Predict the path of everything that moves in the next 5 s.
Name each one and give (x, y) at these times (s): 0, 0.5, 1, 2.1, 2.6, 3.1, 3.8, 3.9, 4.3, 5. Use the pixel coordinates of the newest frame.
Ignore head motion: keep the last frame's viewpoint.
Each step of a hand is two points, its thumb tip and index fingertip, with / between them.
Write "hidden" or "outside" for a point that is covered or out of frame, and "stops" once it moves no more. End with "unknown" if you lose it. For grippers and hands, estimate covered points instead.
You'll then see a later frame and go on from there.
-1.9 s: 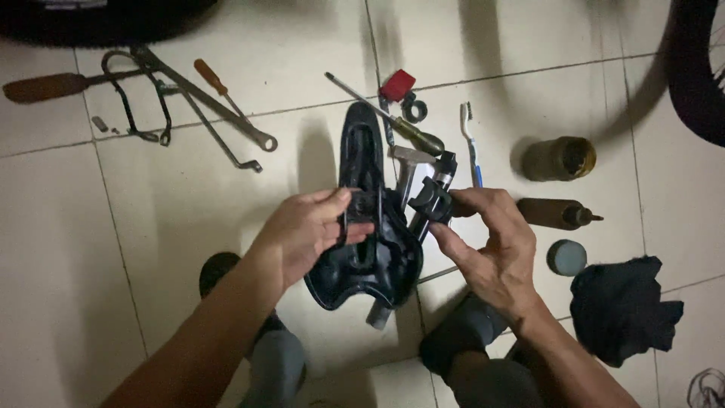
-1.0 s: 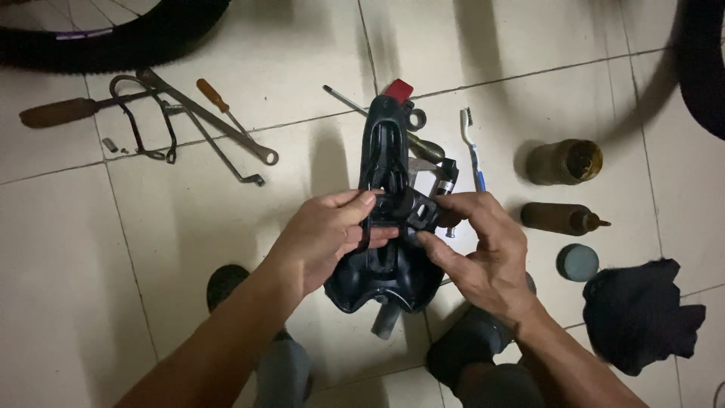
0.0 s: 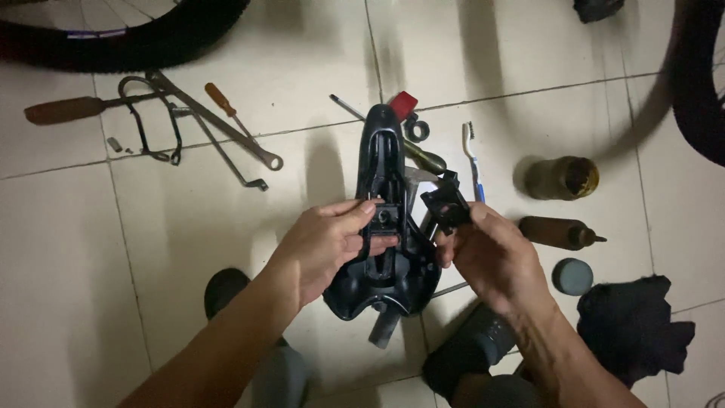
black bicycle saddle: (382, 227) (383, 228) (386, 228) (385, 223) (386, 217) (397, 202) (391, 214) (391, 213) (389, 219) (374, 241)
black saddle clamp plate: (446, 207) (451, 205) (419, 223) (396, 220) (399, 223) (405, 236) (398, 236) (398, 235) (396, 239) (383, 235)
left hand: (374, 201)/(384, 199) (369, 202)/(380, 198) (378, 199)/(385, 198) (381, 204)/(389, 206) (391, 205)/(396, 201) (396, 239)/(397, 214) (387, 232)/(389, 214) (386, 231)/(389, 215) (387, 232)/(389, 218) (377, 220)/(377, 213)
right hand: (479, 208)/(445, 208) (487, 203)/(464, 215) (423, 250)/(432, 206) (394, 237)/(404, 199) (412, 233)/(419, 201) (414, 254)/(418, 219) (412, 245)/(411, 219) (410, 246)/(409, 216) (412, 247)/(410, 224) (394, 277)/(404, 212)

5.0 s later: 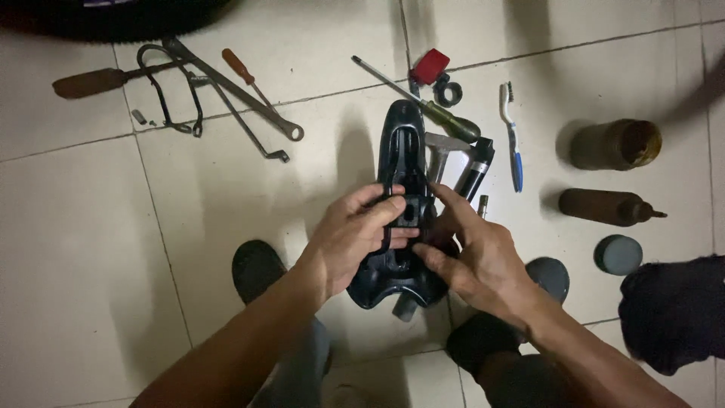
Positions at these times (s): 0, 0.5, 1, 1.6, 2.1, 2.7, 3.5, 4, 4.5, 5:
black bicycle saddle: (400, 218) (400, 227) (394, 228) (393, 228) (358, 219) (375, 218) (384, 212) (388, 210) (385, 209) (377, 206)
black saddle clamp plate: (410, 211) (409, 211) (401, 220) (399, 221) (359, 210) (378, 212) (394, 208) (400, 211) (389, 207) (376, 208)
metal bolt: (483, 206) (483, 206) (483, 206) (483, 206) (483, 206) (484, 196) (379, 211) (377, 211) (422, 193) (445, 194)
left hand: (403, 195)/(404, 186) (398, 197)/(397, 193) (392, 210)/(392, 201) (388, 211)/(391, 203) (346, 198)/(351, 191) (367, 201)/(370, 194) (381, 199)/(386, 190) (385, 202)/(389, 191) (374, 196)/(380, 186) (363, 198)/(372, 187)
right hand: (421, 256)/(433, 186) (418, 245)/(425, 206) (403, 243)/(406, 214) (407, 226)/(410, 209) (491, 207)/(496, 196) (479, 210)/(485, 204) (432, 226)/(432, 216) (433, 229)/(426, 217) (463, 208)/(464, 198) (475, 206)/(470, 203)

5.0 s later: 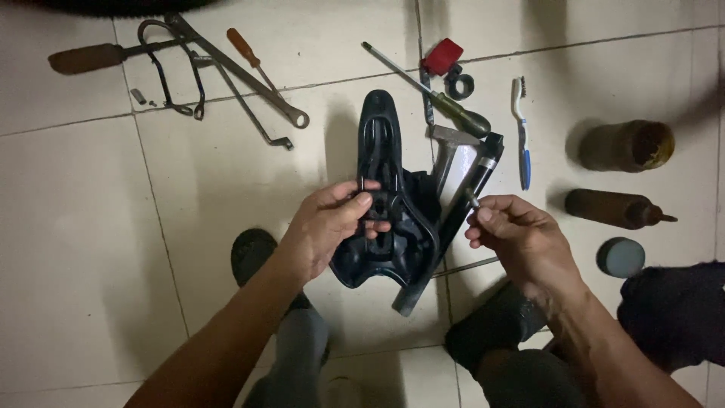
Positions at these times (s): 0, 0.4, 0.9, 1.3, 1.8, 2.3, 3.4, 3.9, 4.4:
black bicycle saddle: (381, 204) (377, 205) (278, 173) (240, 160) (305, 188) (321, 192) stops
black saddle clamp plate: (379, 205) (377, 205) (265, 178) (220, 167) (295, 184) (320, 182) stops
metal bolt: (472, 201) (468, 202) (486, 210) (488, 206) (469, 177) (447, 184) (395, 204) stops
left hand: (368, 195)/(376, 184) (366, 195)/(373, 185) (248, 169)/(260, 158) (195, 157)/(223, 148) (278, 172)/(288, 170) (304, 170)/(312, 165) (308, 175)/(317, 169) stops
right hand: (480, 209)/(475, 205) (470, 213)/(466, 211) (486, 220)/(483, 220) (483, 221)/(480, 220) (460, 194)/(465, 189) (453, 194)/(458, 186) (403, 218)/(405, 215) (400, 214)/(407, 211) (402, 213)/(408, 208)

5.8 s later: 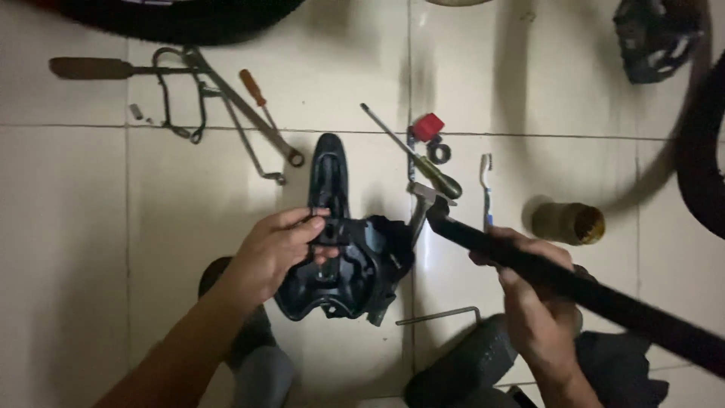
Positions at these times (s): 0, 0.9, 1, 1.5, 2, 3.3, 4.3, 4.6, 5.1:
black bicycle saddle: (326, 238) (339, 231) (340, 229) (336, 221) (334, 218) (323, 205) (335, 199) stops
black saddle clamp plate: (331, 231) (347, 231) (347, 230) hidden hidden hidden hidden hidden hidden
black seat post tube: (572, 286) (448, 312) (444, 312) (427, 309) (415, 301) (382, 311) (407, 304) (408, 302) (424, 292)
left hand: (316, 224)/(330, 216) (332, 225)/(344, 216) (332, 224)/(347, 214) (333, 223)/(348, 210) (338, 229)/(348, 206) (348, 223)/(338, 203) (329, 236)/(337, 191) (343, 240)/(344, 190) (338, 238)/(336, 193)
right hand: (505, 279)/(516, 248) (434, 339)/(432, 308) (428, 335)/(428, 300) (408, 332)/(396, 288) (405, 322)/(394, 279) (378, 323)/(371, 292) (394, 316)/(389, 277) (393, 313)/(390, 278) (402, 302)/(408, 266)

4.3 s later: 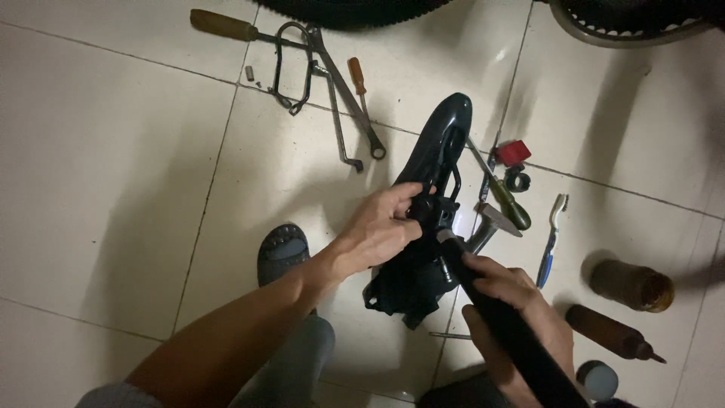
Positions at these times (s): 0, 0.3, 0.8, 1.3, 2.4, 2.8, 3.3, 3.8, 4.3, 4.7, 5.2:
black bicycle saddle: (425, 195) (424, 192) (422, 194) (421, 196) (433, 214) (432, 211) (436, 211) (434, 204) (438, 203) stops
black seat post tube: (504, 320) (506, 318) (528, 313) (543, 313) (575, 268) (583, 273) (584, 270) (579, 280) (578, 281) (586, 276) (583, 270)
left hand: (412, 229)/(426, 187) (424, 236)/(434, 188) (417, 233)/(422, 189) (413, 236)/(422, 192) (436, 226)/(446, 203) (437, 223)/(446, 200) (443, 230)/(445, 203) (456, 245)/(452, 201) (459, 248)/(459, 203) (446, 215)/(456, 205) (456, 238)/(452, 203)
right hand: (467, 325)/(478, 287) (467, 322)/(479, 288) (478, 314)/(499, 281) (487, 310)/(502, 273) (581, 287)/(602, 261) (581, 264)/(602, 273) (563, 261)/(581, 241) (534, 270)/(563, 252) (542, 272)/(562, 259) (552, 270)/(582, 256) (542, 254)/(585, 245)

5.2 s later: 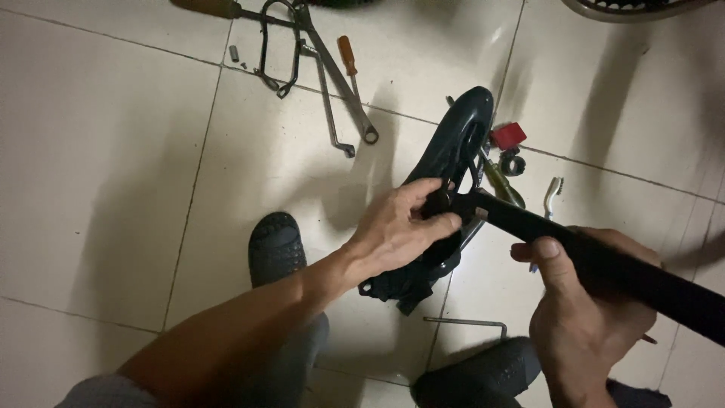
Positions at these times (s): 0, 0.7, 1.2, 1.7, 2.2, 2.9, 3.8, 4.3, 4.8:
black bicycle saddle: (438, 187) (431, 193) (429, 215) (426, 210) (431, 215) (405, 206) (383, 245) stops
black seat post tube: (583, 256) (581, 257) (578, 220) (596, 201) (595, 201) (490, 122) (464, 144) (469, 147) (471, 149)
left hand: (452, 224)/(448, 187) (447, 234)/(447, 204) (435, 212)/(444, 209) (428, 215)/(437, 202) (442, 234)/(447, 218) (418, 203)/(400, 180) (399, 234)/(391, 219) (396, 235)/(387, 218) (395, 241)/(390, 220)
right hand: (541, 240)/(586, 231) (519, 248)/(564, 229) (506, 225)/(546, 192) (497, 216)/(533, 186) (492, 220)/(523, 192) (489, 232)/(493, 220) (445, 266)/(443, 250) (439, 259)/(438, 249) (422, 244)/(412, 237)

